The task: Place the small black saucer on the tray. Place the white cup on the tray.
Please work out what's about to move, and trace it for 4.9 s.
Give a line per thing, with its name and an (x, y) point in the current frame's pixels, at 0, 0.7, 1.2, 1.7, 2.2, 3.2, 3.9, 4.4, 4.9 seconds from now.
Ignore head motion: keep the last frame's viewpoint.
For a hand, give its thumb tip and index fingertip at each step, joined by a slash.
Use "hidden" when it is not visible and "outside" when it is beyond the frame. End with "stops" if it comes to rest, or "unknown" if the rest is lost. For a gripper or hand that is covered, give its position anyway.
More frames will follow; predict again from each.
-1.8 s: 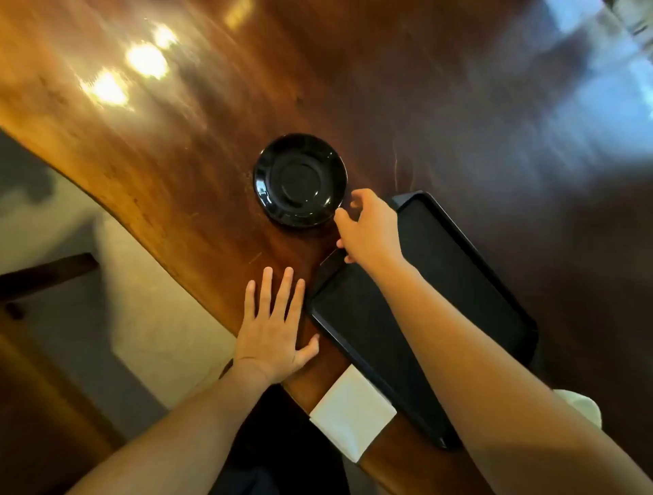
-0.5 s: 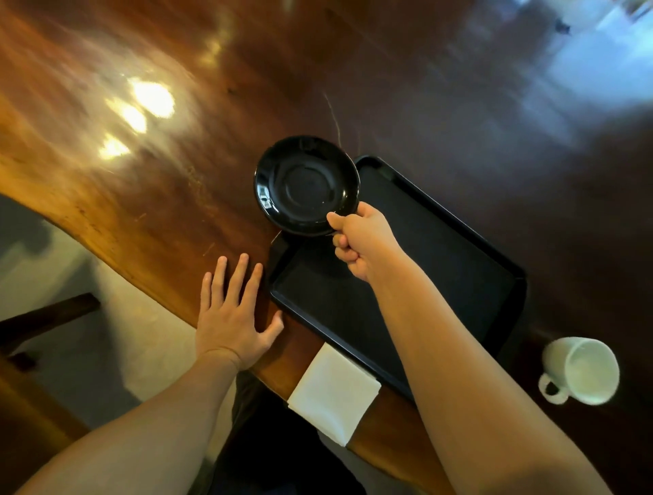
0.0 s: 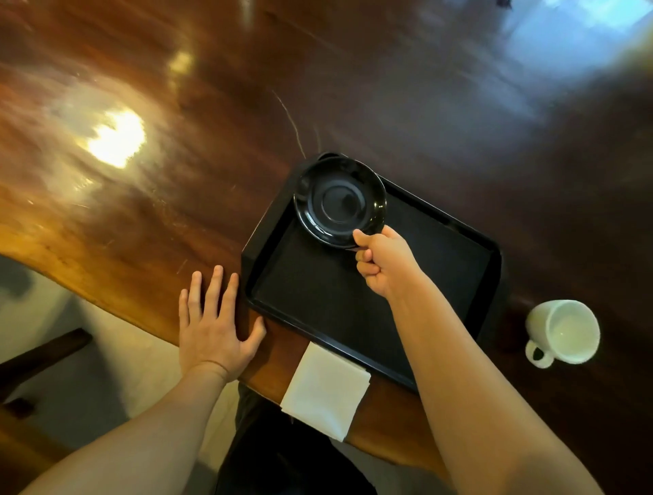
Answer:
white cup: (564, 332) (564, 332) (564, 332) (564, 332) (568, 328) (491, 262) (473, 263) stops
right hand: (356, 240)/(356, 232) (361, 245)/(359, 249) (446, 326)/(441, 328) (552, 358)/(537, 364) (552, 346)/(527, 345) (480, 292)/(460, 296) (457, 293)/(438, 296) (439, 336)/(434, 333) (307, 394)/(368, 377)

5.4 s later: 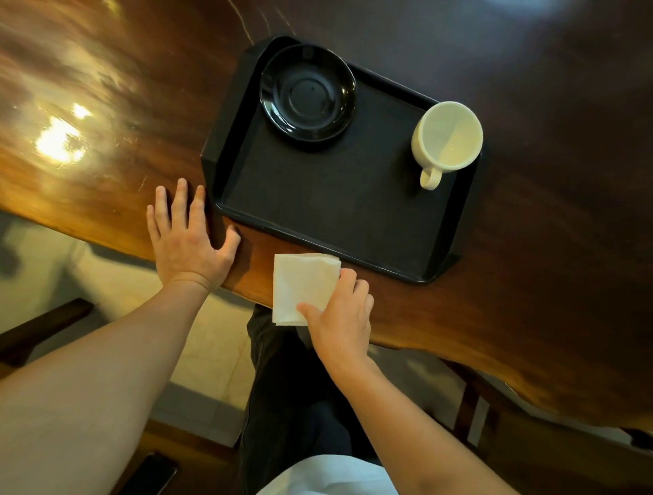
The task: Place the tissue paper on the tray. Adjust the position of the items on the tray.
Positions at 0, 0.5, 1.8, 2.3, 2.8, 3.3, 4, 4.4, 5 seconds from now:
white cup: (447, 139) (447, 139) (447, 139) (447, 139) (447, 139) (447, 139) (462, 128) stops
folded white tissue paper: (305, 290) (304, 297) (346, 194) stops
right hand: (299, 300)/(336, 272) (298, 305)/(329, 273) (358, 198)/(356, 171) (360, 188)/(359, 171) (362, 188)/(373, 164) (433, 189)/(452, 188) (443, 160)/(431, 169) (447, 159)/(438, 167) (398, 166)/(389, 174)

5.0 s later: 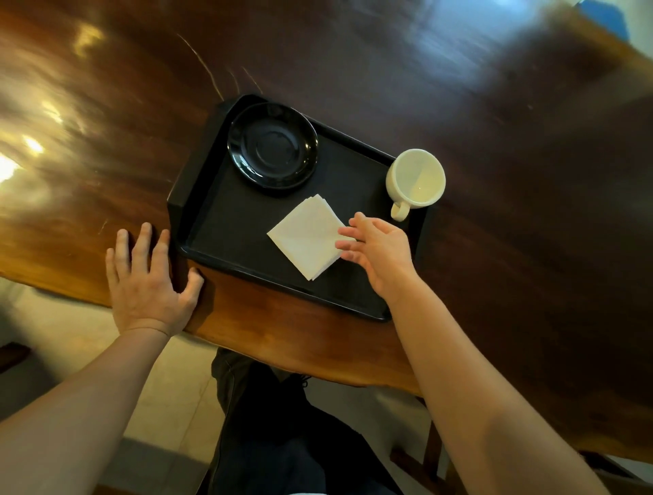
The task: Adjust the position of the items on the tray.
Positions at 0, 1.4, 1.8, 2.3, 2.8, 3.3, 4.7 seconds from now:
folded white tissue paper: (310, 237) (310, 237) (310, 237) (311, 237) (314, 237) (313, 236) (321, 245)
right hand: (358, 214)/(350, 221) (293, 176)/(294, 182) (333, 225)/(345, 211) (333, 245)/(342, 226) (340, 236)/(342, 213) (341, 231)/(338, 201) (316, 279)/(323, 226)

